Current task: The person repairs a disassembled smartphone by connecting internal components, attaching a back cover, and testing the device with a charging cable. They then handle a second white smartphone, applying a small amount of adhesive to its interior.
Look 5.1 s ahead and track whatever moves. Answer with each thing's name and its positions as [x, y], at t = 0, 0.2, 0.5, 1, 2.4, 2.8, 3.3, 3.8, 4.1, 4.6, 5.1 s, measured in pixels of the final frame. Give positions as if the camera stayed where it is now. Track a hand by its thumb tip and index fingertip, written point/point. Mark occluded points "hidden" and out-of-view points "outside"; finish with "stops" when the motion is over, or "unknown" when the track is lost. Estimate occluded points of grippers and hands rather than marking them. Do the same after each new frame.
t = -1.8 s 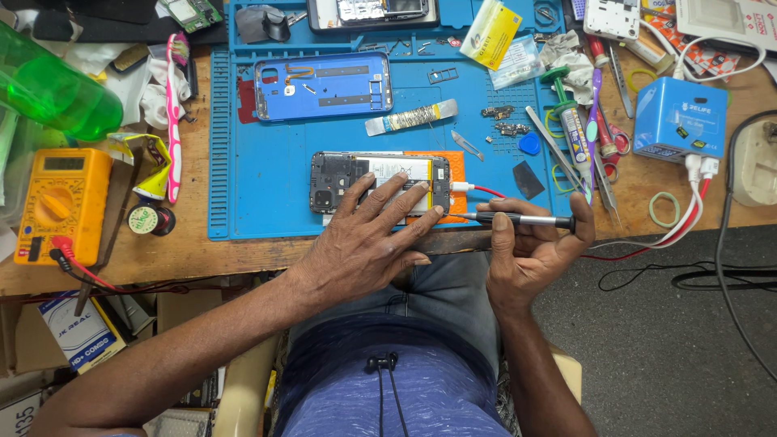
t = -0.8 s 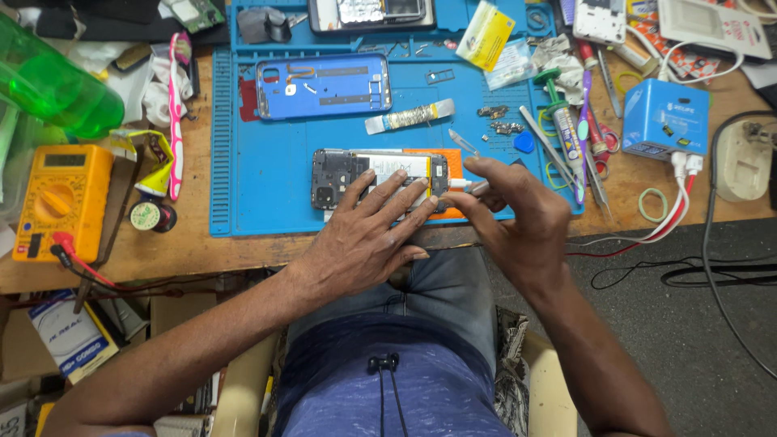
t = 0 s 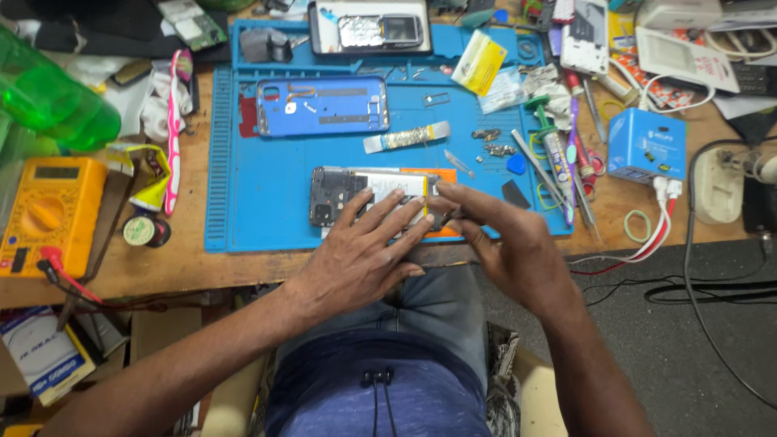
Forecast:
black and silver precision screwdriver: [456, 211] [462, 208] [472, 208] [528, 220] [493, 233] [494, 223] [491, 218] stops
left hand: [417, 273]/[429, 218] [418, 275]/[431, 217] [436, 302]/[425, 220] [418, 288]/[405, 207] [325, 120]/[325, 114] [324, 107]/[329, 118] [320, 126]/[311, 124] [314, 125]/[314, 121] [321, 112]/[327, 119] [323, 163]/[320, 156] [333, 112]/[335, 121]
right hand: [454, 230]/[445, 181] [456, 231]/[461, 190] [457, 221]/[475, 178] [512, 214]/[570, 181] [491, 215]/[502, 191] [484, 215]/[494, 191] [482, 212]/[492, 188] [480, 216]/[490, 192] stops

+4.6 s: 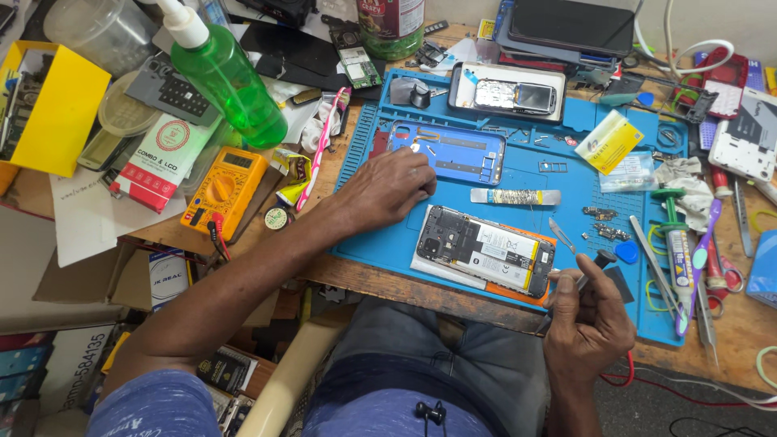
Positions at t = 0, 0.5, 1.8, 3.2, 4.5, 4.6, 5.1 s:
black and silver precision screwdriver: [578, 286] [581, 283] [586, 281] [563, 182] [567, 166] [579, 175] [531, 138]
blue phone back cover: [447, 153] [447, 153] [447, 153] [469, 171] [466, 100] [485, 135] [510, 170]
small black SIM tray: hidden hidden [481, 160] [366, 216] stops
small glue tube: [515, 197] [515, 197] [519, 199] [492, 202] stops
left hand: [426, 197]/[424, 190] [445, 155]/[445, 163] [479, 153]/[475, 142] [392, 171]/[396, 167] [397, 111]/[401, 105] [420, 138]/[422, 130] [455, 161]/[458, 152]
right hand: [566, 278]/[582, 258] [565, 280]/[581, 259] [571, 278]/[588, 254] [544, 193]/[549, 187] [540, 173]/[536, 150] [545, 179]/[545, 155] [497, 161]/[506, 138]

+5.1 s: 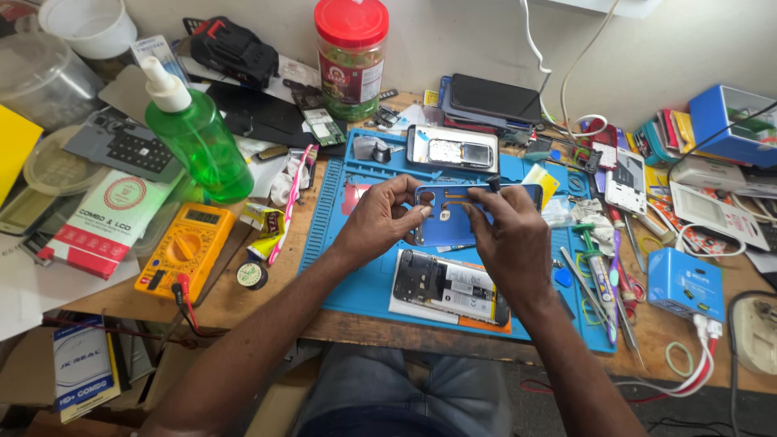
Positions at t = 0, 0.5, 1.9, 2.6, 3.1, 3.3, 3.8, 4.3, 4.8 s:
black and silver precision screwdriver: [494, 191] [465, 271] [558, 320] [521, 237] [495, 250] stops
blue phone back cover: [474, 215] [477, 265] [476, 254] [450, 337] [456, 335] [456, 332] [456, 334] [441, 334] [444, 336]
left hand: [430, 209]/[430, 201] [434, 249]/[440, 230] [406, 267]/[406, 244] [388, 325]/[399, 329] [404, 333]/[412, 334] [402, 329]/[412, 332] [393, 335]/[407, 326] [404, 381]/[413, 318] [405, 330]/[409, 303]
right hand: [466, 208]/[472, 190] [461, 276]/[470, 279] [543, 286]/[546, 255] [528, 244]/[520, 228] [440, 317]/[437, 305] [438, 312]/[437, 304] [435, 295]/[433, 290] [438, 289]/[446, 293] [434, 289]/[447, 293]

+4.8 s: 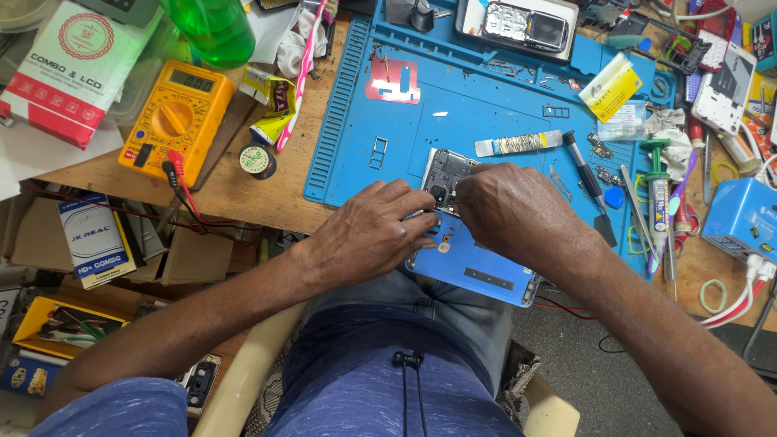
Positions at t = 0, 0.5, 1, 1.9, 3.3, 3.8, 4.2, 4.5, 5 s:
small silver metal bracket: [439, 114] [439, 114] [439, 114] [439, 114] hidden [463, 157] [479, 151] hidden hidden
left hand: [428, 249]/[437, 219] [429, 228]/[447, 210] [420, 228]/[448, 206] [427, 255]/[432, 209] [434, 289]/[430, 220] [433, 290]/[424, 225] [428, 289]/[420, 220] [433, 281]/[424, 216] [439, 278]/[432, 214]
right hand: [468, 206]/[483, 212] [466, 203]/[479, 210] [466, 205]/[470, 203] [468, 193]/[478, 200] [440, 108]/[446, 113] [473, 165]/[457, 146] [497, 166]/[482, 147] [580, 240]/[575, 216] [553, 263]/[553, 244]

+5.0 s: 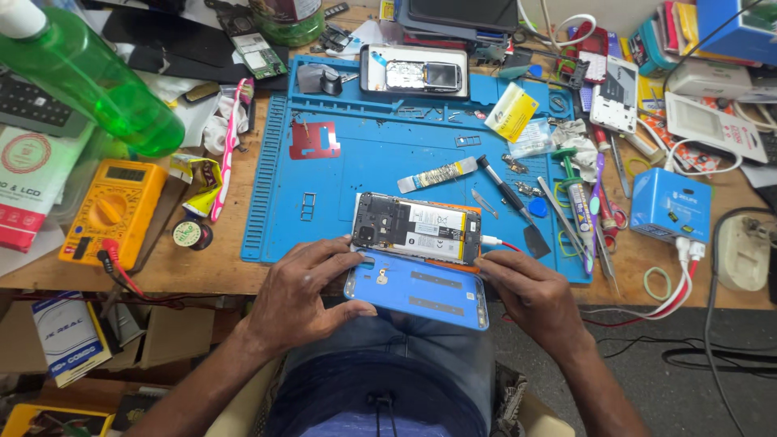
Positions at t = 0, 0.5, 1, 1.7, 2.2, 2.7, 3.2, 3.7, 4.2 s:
blue phone back cover: [416, 289] [421, 286] [432, 277] [435, 274] [432, 274] stops
opened smartphone with exposed battery: [416, 228] [421, 227] [430, 214] stops
left hand: [373, 315]/[360, 256] [375, 309]/[362, 253] [389, 299]/[376, 245] [395, 296]/[375, 254] stops
right hand: [488, 280]/[482, 262] [479, 267]/[479, 245] [498, 252]/[497, 233] [416, 216]/[409, 207] [410, 200]/[409, 203] [401, 199]/[400, 199] [384, 226]/[380, 224] [386, 231]/[378, 226] [411, 232]/[398, 224]

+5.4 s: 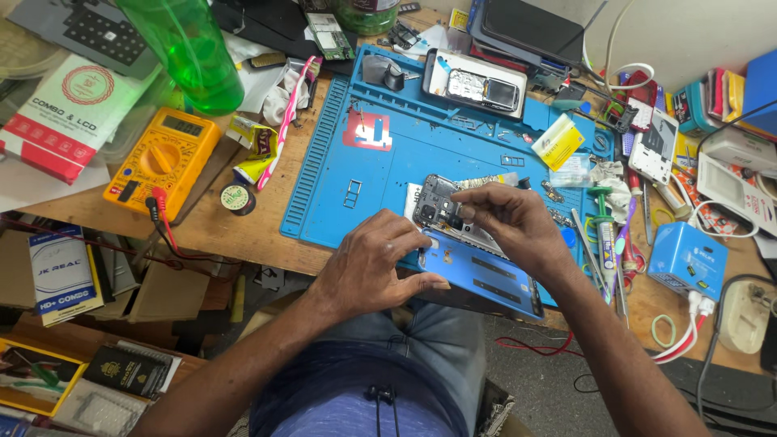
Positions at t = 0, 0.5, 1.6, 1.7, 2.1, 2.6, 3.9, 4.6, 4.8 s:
black and silver precision screwdriver: [527, 188] [527, 188] [527, 188] [527, 188] [527, 188] [527, 188] [454, 150] [457, 151] [483, 155]
right hand: [464, 215]/[453, 201] [456, 222]/[454, 212] [459, 240]/[437, 227] [457, 237]/[432, 225] [504, 207]/[490, 193] [556, 229]/[559, 217] [444, 163]/[454, 143] [444, 164]/[455, 144] [471, 168]/[482, 147]

